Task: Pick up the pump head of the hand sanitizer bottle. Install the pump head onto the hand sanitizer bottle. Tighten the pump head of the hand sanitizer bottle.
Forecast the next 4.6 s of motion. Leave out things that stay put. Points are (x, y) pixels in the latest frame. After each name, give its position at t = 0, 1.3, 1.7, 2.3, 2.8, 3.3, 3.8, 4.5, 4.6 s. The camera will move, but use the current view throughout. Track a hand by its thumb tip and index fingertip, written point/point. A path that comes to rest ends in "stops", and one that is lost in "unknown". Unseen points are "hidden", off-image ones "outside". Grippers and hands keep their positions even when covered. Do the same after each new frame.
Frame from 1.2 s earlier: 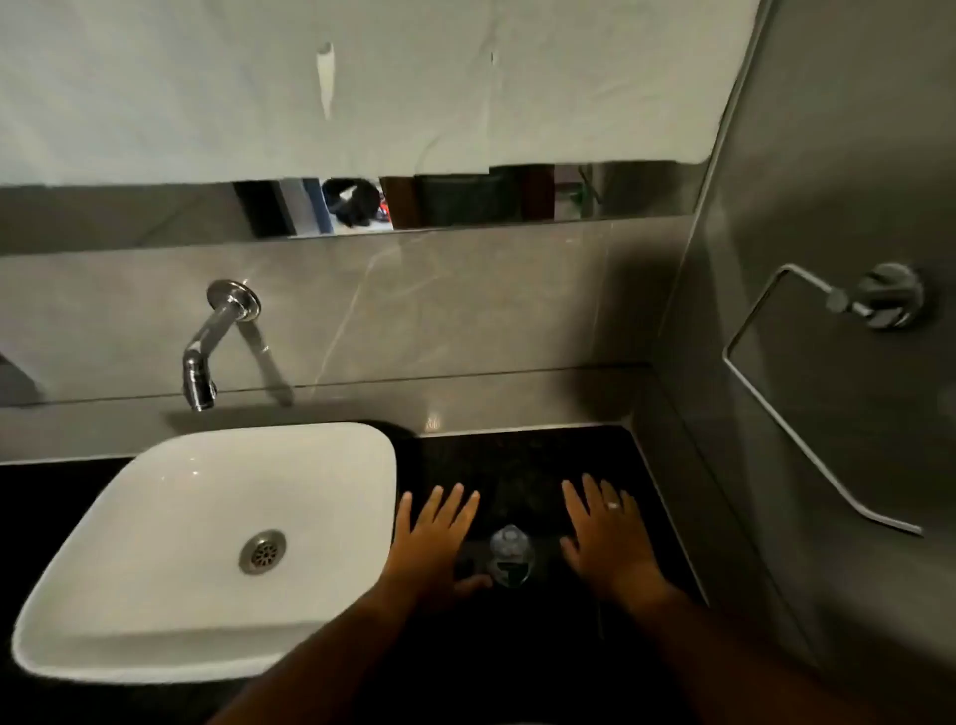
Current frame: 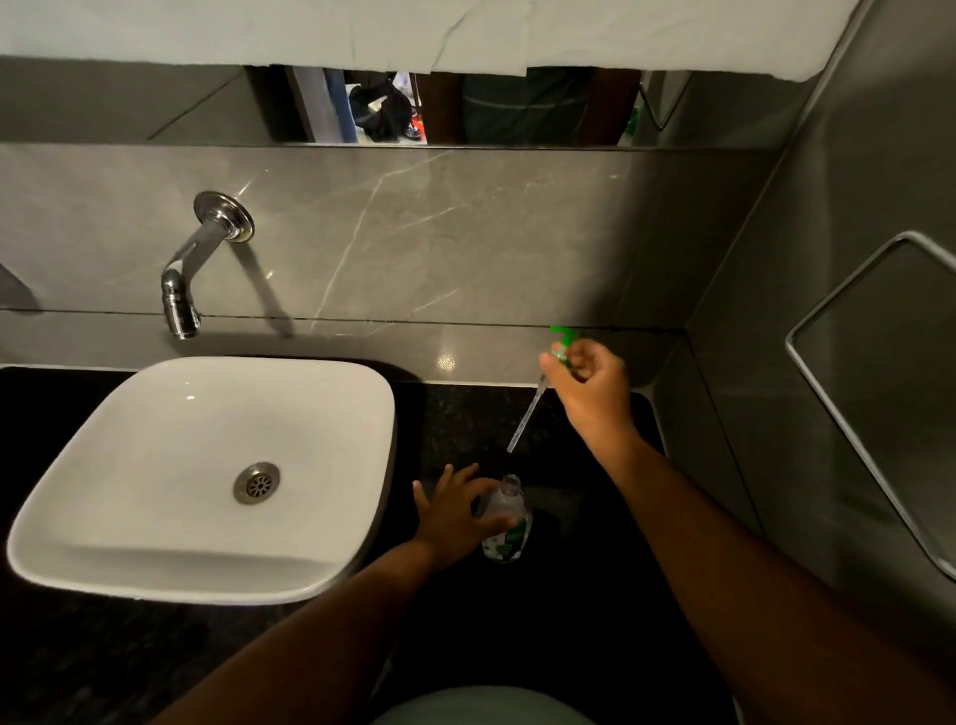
green pump head with dip tube: (559, 350) (522, 475) (518, 472) (512, 469) (510, 469) (509, 458) (508, 473) (505, 520) (506, 520)
left hand: (515, 517)/(503, 483) (520, 519)/(498, 479) (517, 515)/(499, 480) (518, 513)/(500, 483) (514, 509)/(503, 481) (502, 491)/(496, 482) (511, 517)/(493, 486) (510, 541)/(494, 499) (512, 541)/(496, 500)
right hand: (542, 355)/(555, 356) (491, 485)/(542, 446) (494, 489)/(544, 441) (495, 486)/(524, 446) (504, 489)/(496, 463) (492, 478)/(527, 449) (495, 489)/(510, 452) (507, 538)/(499, 520) (508, 535)/(505, 521)

